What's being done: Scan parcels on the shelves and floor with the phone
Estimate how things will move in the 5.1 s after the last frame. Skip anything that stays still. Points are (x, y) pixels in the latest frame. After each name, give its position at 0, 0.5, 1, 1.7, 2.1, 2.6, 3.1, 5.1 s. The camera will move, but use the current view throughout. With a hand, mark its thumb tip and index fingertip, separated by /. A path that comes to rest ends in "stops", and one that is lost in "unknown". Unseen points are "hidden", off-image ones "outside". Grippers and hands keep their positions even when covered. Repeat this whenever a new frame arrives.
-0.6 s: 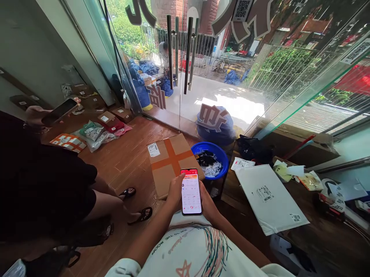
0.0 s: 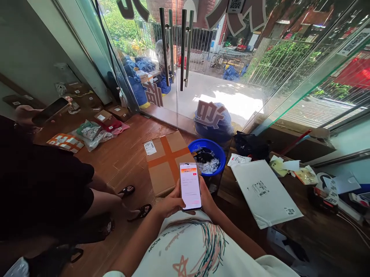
left hand: (185, 209)/(186, 176) (187, 206)/(186, 175) (190, 204)/(184, 176) (188, 211)/(185, 177) (185, 208)/(186, 176) (184, 206)/(184, 176) (189, 207)/(188, 178) (155, 186)/(156, 179)
right hand: (203, 180)/(192, 177) (194, 202)/(194, 177) (194, 207)/(196, 177) (203, 179)/(196, 180) (204, 182)/(197, 184) (196, 190)/(195, 182) (195, 176)/(198, 171) unknown

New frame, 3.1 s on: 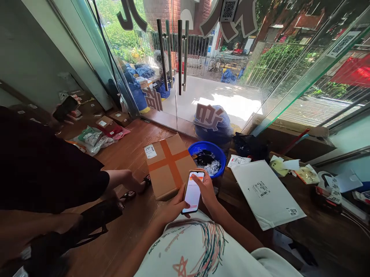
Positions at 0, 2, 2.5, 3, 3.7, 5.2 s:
smartphone: (193, 192) hidden (202, 212) (212, 211) (322, 237) (310, 229)
large white padded envelope: (265, 193) (265, 193) (265, 193) (265, 193) (266, 192) (226, 157)
left hand: (188, 207)/(186, 179) (156, 188)/(157, 182) (156, 189)/(157, 182) (163, 189)/(162, 182) (269, 196)/(261, 195) (222, 177)/(218, 173)

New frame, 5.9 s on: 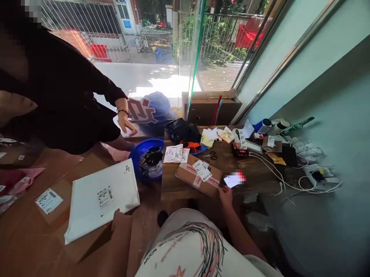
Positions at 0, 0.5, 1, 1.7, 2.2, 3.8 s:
large white padded envelope: (135, 169) (165, 151) stops
small cardboard box with red-and-white tape: (197, 177) (199, 175) (198, 177) (196, 181) (201, 185) (201, 185)
paper shipping labels: (176, 154) (176, 154) (176, 154) (176, 155) (176, 156) (208, 163)

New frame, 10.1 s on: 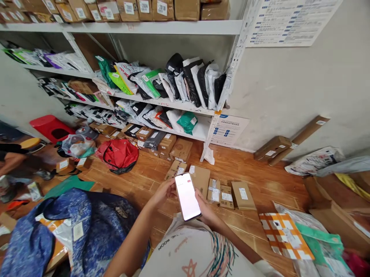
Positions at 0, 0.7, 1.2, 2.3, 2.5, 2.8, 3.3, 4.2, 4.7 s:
smartphone: (187, 196) (201, 190) (205, 194) (198, 193) (190, 193) (171, 190) (152, 178) (140, 129) (133, 121)
left hand: (175, 177)/(183, 179) (197, 197)/(200, 186) (201, 204)/(200, 186) (193, 201)/(192, 184) (186, 199)/(185, 183) (165, 198)/(165, 181) (146, 185)/(150, 173) (136, 131)/(136, 129) (129, 123)/(131, 121)

